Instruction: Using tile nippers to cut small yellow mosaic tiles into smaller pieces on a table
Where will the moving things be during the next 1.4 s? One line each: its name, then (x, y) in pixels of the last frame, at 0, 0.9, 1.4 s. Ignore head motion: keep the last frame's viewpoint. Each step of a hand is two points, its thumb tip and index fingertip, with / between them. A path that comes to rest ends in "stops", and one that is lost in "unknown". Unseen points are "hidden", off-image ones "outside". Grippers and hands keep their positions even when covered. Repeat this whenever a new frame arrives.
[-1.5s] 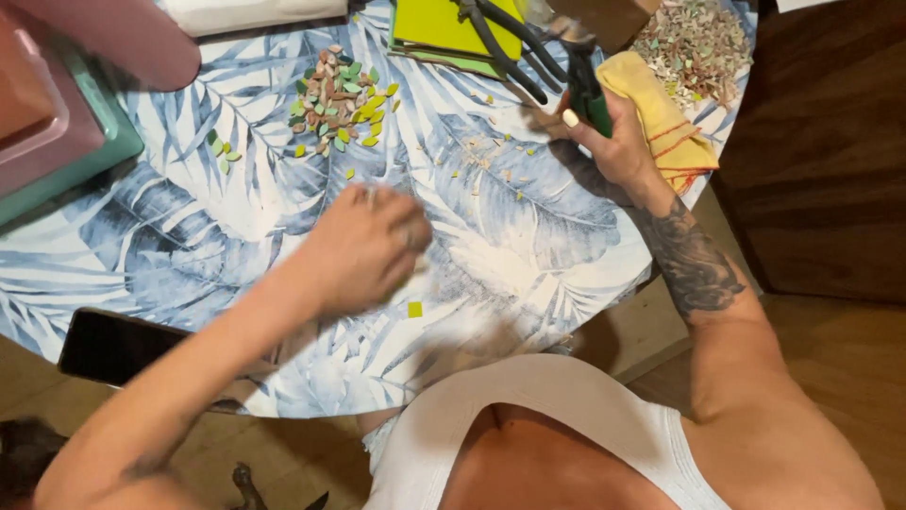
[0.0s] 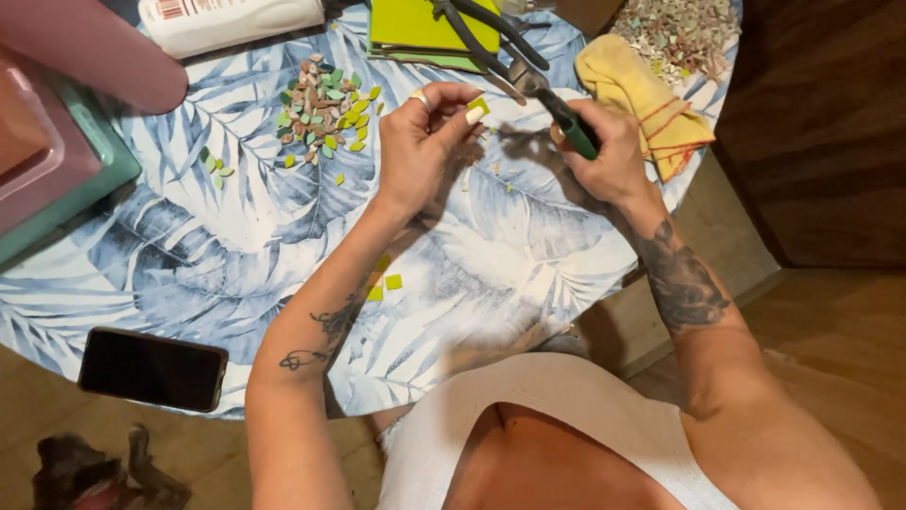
green-handled tile nippers: (553, 106) (535, 135) (538, 141)
left hand: (472, 113)/(478, 97) (473, 111)/(471, 95) (463, 124)/(462, 129)
right hand: (561, 137)/(557, 121) (561, 153)/(549, 130) (564, 156)/(555, 151)

